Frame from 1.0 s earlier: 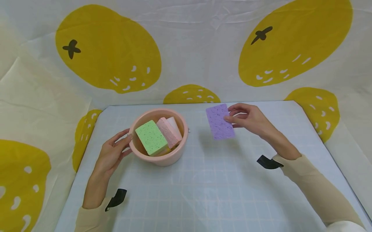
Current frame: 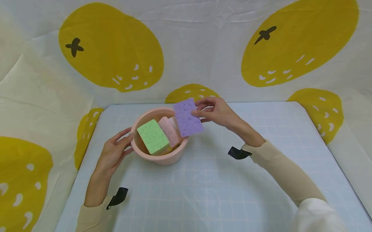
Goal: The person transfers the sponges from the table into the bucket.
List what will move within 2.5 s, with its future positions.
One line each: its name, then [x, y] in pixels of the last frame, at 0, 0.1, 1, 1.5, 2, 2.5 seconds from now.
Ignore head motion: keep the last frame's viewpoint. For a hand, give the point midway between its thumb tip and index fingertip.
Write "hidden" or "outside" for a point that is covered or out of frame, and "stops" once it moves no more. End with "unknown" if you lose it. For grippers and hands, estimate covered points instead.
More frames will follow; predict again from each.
purple sponge: [188, 117] [184, 118] [168, 125] stops
right hand: [193, 111] [189, 111] [170, 118] [174, 118] [187, 116] [206, 115]

